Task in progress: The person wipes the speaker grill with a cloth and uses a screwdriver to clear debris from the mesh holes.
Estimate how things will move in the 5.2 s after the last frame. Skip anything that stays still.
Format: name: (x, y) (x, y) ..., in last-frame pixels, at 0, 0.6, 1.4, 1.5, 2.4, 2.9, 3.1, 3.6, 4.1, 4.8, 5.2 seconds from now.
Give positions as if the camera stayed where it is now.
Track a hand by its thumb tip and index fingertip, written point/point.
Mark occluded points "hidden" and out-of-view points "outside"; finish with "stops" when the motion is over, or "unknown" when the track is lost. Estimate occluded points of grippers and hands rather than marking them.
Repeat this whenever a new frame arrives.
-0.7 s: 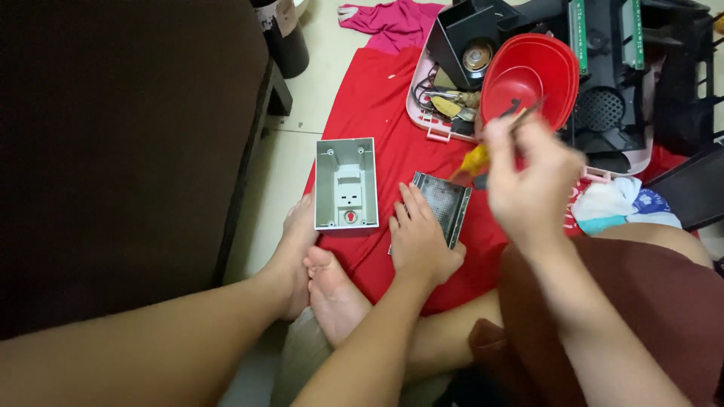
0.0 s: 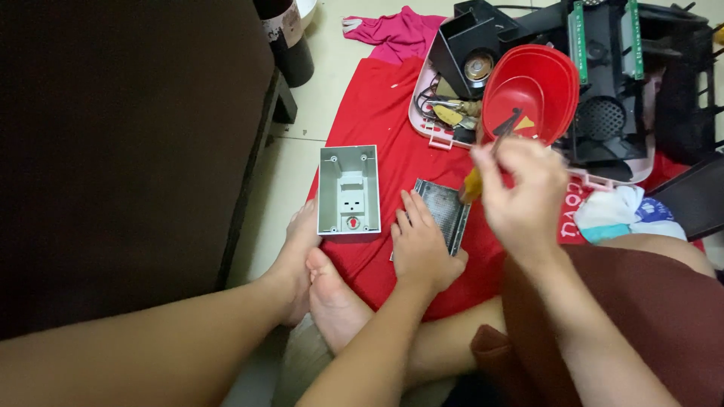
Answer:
yellow-handled screwdriver: (486, 165) (506, 125) (484, 165) (487, 159) (504, 137) (480, 161) (494, 136) (495, 131) (485, 163) (495, 155) (483, 167)
right hand: (475, 148)/(481, 162) (494, 99)/(483, 117) (482, 152)/(480, 154) (487, 139)/(484, 144) (503, 111)/(493, 108) (478, 137)/(471, 133) (492, 113)/(482, 114) (493, 94)/(475, 101) (484, 143)/(477, 150) (506, 130)/(489, 135) (485, 134)/(472, 157)

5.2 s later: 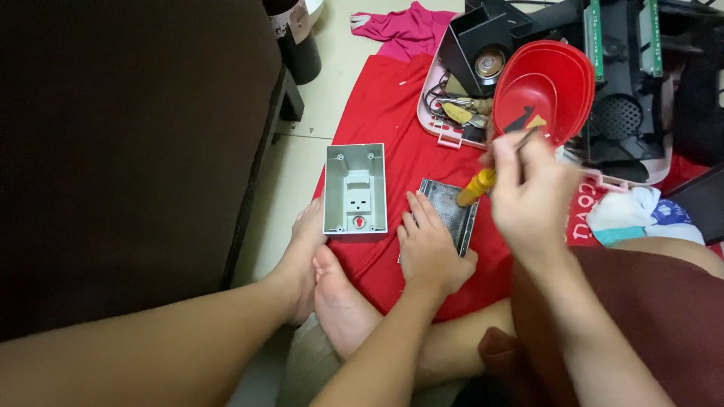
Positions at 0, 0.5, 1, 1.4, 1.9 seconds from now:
yellow-handled screwdriver: (498, 168) (523, 134) (498, 169) (532, 118) (484, 141)
right hand: (500, 135)/(487, 158) (545, 85)/(509, 112) (499, 145)/(484, 164) (533, 97)/(511, 98) (479, 121)/(464, 138)

